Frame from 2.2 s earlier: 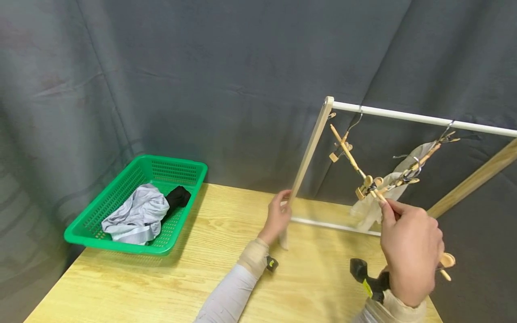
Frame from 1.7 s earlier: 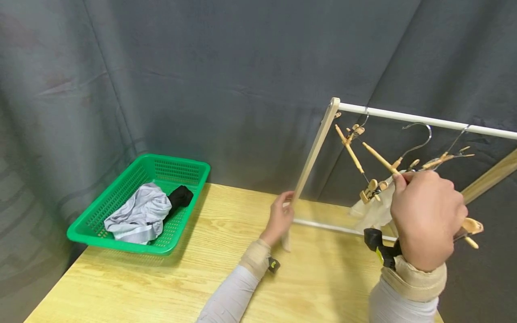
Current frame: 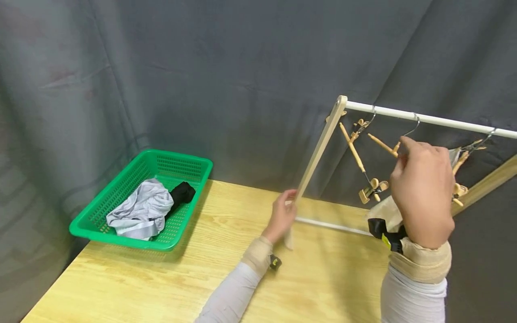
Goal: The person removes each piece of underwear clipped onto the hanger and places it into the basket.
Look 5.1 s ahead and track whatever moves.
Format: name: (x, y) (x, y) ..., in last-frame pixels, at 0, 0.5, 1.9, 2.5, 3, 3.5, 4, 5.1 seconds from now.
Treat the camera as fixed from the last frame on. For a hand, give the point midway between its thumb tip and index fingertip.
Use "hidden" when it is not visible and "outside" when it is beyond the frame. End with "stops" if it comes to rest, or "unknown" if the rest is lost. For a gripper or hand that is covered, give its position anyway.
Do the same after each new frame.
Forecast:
wooden clip hanger: (461, 161) (461, 161) hidden (484, 162) (432, 187) (388, 195) (367, 208) (344, 230)
cream underwear: (388, 211) (388, 211) hidden (438, 181) (399, 212) (371, 228) (366, 243) (346, 262)
right hand: (415, 145) (508, 149) unknown

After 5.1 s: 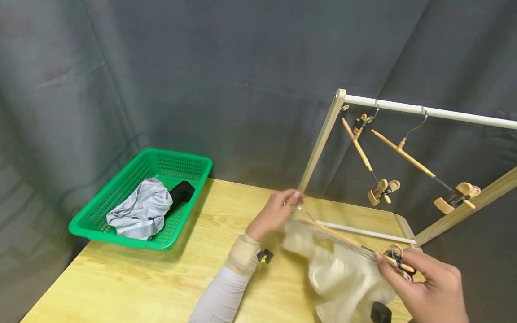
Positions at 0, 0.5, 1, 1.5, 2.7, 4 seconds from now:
wooden clip hanger: (335, 235) (327, 229) (298, 211) (297, 217) (290, 207) (282, 202)
cream underwear: (339, 269) (322, 263) (298, 249) (296, 245) (282, 235) (274, 229)
left hand: (306, 197) (277, 187) (249, 190) (259, 197) (251, 184) (239, 178)
right hand: (387, 261) (387, 253) (356, 228) (329, 212) (354, 206) (322, 219)

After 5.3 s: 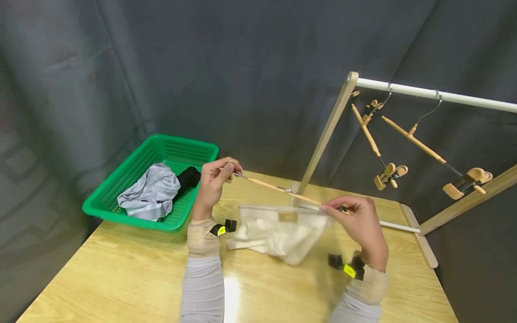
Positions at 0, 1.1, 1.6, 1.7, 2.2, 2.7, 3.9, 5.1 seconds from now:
cream underwear: (281, 232) (290, 239) (292, 237) (292, 239) (300, 243) (299, 249) (303, 256) (303, 256)
left hand: (239, 169) (250, 193) (248, 190) (247, 192) (247, 191) (246, 192) (247, 190) (260, 176)
right hand: (327, 211) (329, 202) (335, 196) (334, 198) (339, 200) (337, 197) (343, 198) (354, 194)

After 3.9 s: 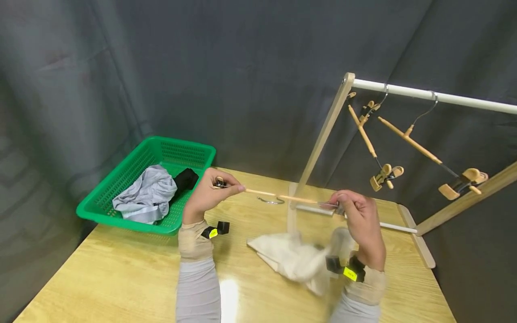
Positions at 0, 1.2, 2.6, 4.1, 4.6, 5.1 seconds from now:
wooden clip hanger: (281, 196) (292, 190) (311, 181) stops
cream underwear: (301, 258) (301, 258) (315, 264) (295, 234) (292, 228) (288, 225)
left hand: (244, 191) (258, 178) (303, 240) (293, 197) (294, 190) (293, 188)
right hand: (340, 199) (352, 195) (371, 191) stops

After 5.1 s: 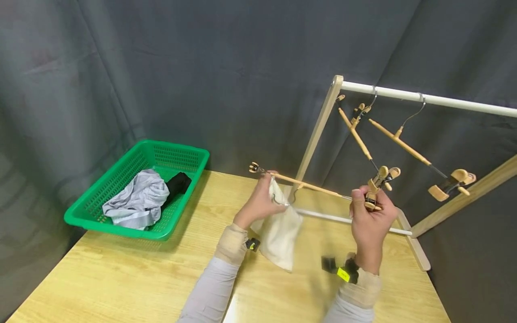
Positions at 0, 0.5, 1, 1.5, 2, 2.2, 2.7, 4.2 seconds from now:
wooden clip hanger: (304, 184) (303, 184) (303, 184) (305, 183) (313, 184) (315, 184) (321, 186) (313, 192)
cream underwear: (279, 228) (275, 222) (272, 214) (267, 212) (258, 208) (249, 206) (212, 176) (152, 203)
left hand: (286, 191) (280, 193) (280, 191) (276, 192) (268, 186) (261, 182) (217, 151) (165, 187)
right hand: (362, 192) (364, 194) (361, 191) (364, 193) (375, 195) (378, 198) (384, 200) (373, 200)

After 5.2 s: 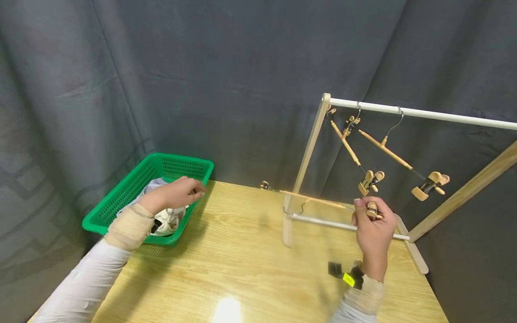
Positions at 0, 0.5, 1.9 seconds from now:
wooden clip hanger: (310, 198) (337, 220) (442, 215)
left hand: (205, 196) (258, 201) (304, 188)
right hand: (364, 204) (396, 218) (508, 260)

